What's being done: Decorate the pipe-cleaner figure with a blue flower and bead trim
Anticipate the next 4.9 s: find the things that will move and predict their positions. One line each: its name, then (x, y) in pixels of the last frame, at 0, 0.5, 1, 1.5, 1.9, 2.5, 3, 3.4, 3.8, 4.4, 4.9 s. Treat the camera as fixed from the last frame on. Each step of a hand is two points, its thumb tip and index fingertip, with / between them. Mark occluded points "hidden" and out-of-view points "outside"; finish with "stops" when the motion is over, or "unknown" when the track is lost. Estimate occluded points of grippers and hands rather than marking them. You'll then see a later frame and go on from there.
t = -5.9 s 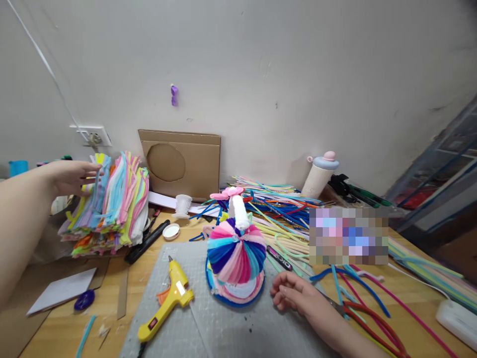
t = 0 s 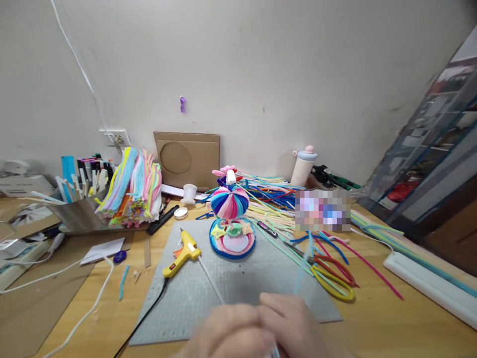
light blue pipe cleaner: (301, 278) (330, 291) (266, 280) (246, 279) (247, 301) (274, 268) (248, 281) (244, 285) (262, 323) (249, 305) (250, 314)
yellow hot glue gun: (184, 255) (183, 252) (174, 252) (179, 246) (173, 252) stops
pair of translucent glue sticks: hidden (304, 313) (274, 276) (252, 273) (241, 274) (230, 272) (248, 266) (251, 274) (290, 343) (246, 308) (255, 314)
left hand: outside/(256, 336) (167, 265)/(169, 262) (157, 260)/(161, 253) (183, 255)/(187, 251) (251, 276)/(259, 284) (233, 273)/(242, 275) (247, 281)/(250, 297) (248, 285)/(248, 310) (267, 339)/outside (244, 298)/(243, 328) (261, 325)/(252, 357)
right hand: (256, 330)/(255, 333) (281, 309)/(278, 318) (261, 283)/(264, 295) (245, 285)/(242, 289) (239, 305)/(227, 284) (272, 279)/(261, 278) (258, 291)/(263, 308) (253, 294)/(259, 311) (266, 321)/(272, 329) (260, 318)/(256, 330) (262, 318)/(263, 326)

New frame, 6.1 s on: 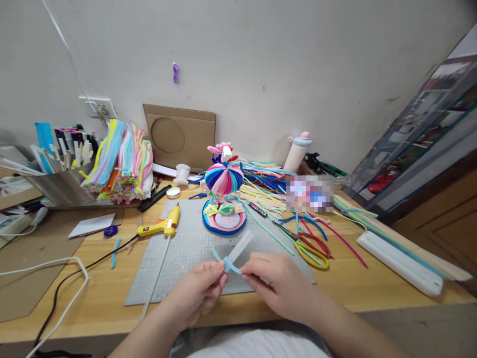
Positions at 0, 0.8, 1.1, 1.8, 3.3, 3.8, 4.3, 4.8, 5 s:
light blue pipe cleaner: (228, 265) (234, 267) (240, 275) (239, 252) (241, 250) (242, 254) (243, 249) (245, 256) (250, 255)
pair of translucent glue sticks: (231, 259) (237, 264) (246, 267) (240, 249) (234, 272) (236, 244) (233, 265) (244, 251) (246, 261)
left hand: (226, 260)/(221, 283) (232, 266)/(227, 291) (237, 276)/(227, 303) (241, 254)/(235, 259) (243, 246)/(240, 249) (236, 245)/(238, 247) (243, 247)/(240, 249) (243, 255)/(237, 250) (247, 269)/(243, 279)
right hand: (247, 277)/(243, 285) (250, 276)/(244, 279) (249, 275)/(251, 280) (241, 255)/(244, 262) (244, 256)/(242, 261) (258, 241)/(252, 244) (243, 257)/(241, 262) (245, 259)/(241, 257) (249, 256)/(245, 253)

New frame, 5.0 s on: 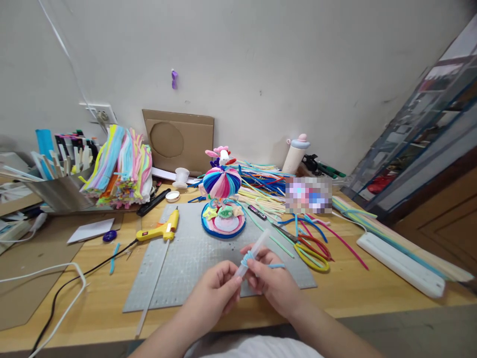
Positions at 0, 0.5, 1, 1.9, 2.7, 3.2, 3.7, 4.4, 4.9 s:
light blue pipe cleaner: (249, 259) (292, 240) (267, 264) (238, 260) (235, 260) (237, 264) (238, 268) (236, 239) (235, 240)
pair of translucent glue sticks: (244, 265) (230, 277) (197, 221) (197, 226) stops
left hand: (246, 273)/(242, 283) (222, 287)/(218, 300) (201, 239)/(199, 223) (238, 254)/(235, 255) (234, 256)/(231, 255) (237, 263)/(234, 261) (237, 268)/(239, 265) (238, 239)/(231, 239) (239, 243)/(234, 236)
right hand: (247, 260)/(244, 257) (277, 238)/(278, 241) (254, 268)/(252, 268) (247, 251)/(243, 260) (245, 262)/(239, 263) (243, 261)/(247, 266) (240, 269)/(245, 270) (236, 240)/(240, 242) (237, 234)/(238, 236)

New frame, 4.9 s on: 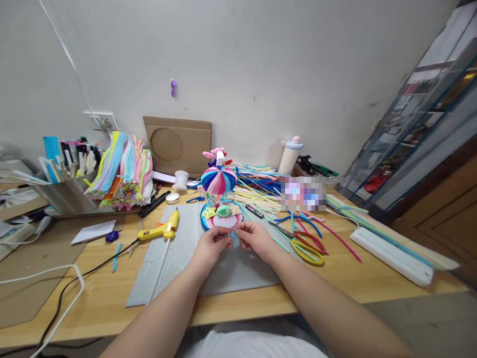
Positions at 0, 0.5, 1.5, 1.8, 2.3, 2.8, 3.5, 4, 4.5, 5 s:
light blue pipe cleaner: (233, 236) (233, 238) (235, 238) (234, 240) (233, 233) (223, 230) (230, 237) (225, 233) (226, 233) (231, 233)
left hand: (236, 238)/(232, 233) (234, 238)/(229, 233) (235, 239)/(229, 236) (234, 236)/(229, 239) (232, 233)/(226, 236) (226, 229)/(220, 233) (232, 236)/(225, 240) (221, 228)/(217, 234) (228, 235)/(227, 236) (227, 236)/(227, 240)
right hand: (234, 230)/(236, 233) (236, 239)/(237, 239) (235, 232)/(234, 233) (235, 234)/(232, 235) (232, 235)/(236, 240) (272, 191)/(267, 191) (263, 193)/(271, 192) (230, 219)/(228, 236) (230, 236)/(234, 244) (237, 234)/(244, 239)

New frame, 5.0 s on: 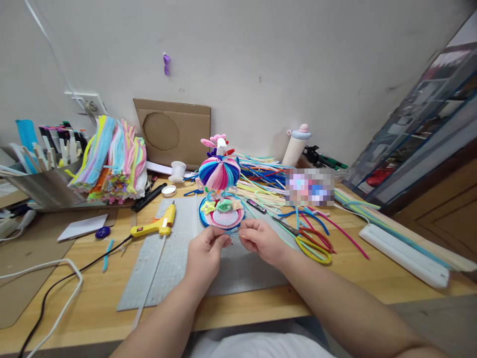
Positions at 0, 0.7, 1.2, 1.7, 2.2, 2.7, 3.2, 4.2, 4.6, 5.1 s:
light blue pipe cleaner: (232, 232) (230, 235) (235, 237) (235, 239) (237, 237) (234, 250) (235, 253) (232, 237) (235, 242) (235, 240)
left hand: (228, 236)/(228, 239) (230, 238)/(231, 238) (234, 243)/(233, 250) (237, 243)/(232, 252) (232, 243)/(233, 251) (233, 250)/(230, 258) (234, 253)/(233, 261) (226, 231)/(233, 236) (234, 243)/(230, 251) (233, 236)/(235, 248)
right hand: (239, 233)/(247, 239) (235, 240)/(242, 246) (242, 236)/(249, 236) (235, 245)/(232, 241) (233, 247)/(235, 245) (238, 249)/(232, 248) (241, 252)/(230, 251) (239, 239)/(244, 247) (236, 245)/(241, 255) (240, 244)/(242, 253)

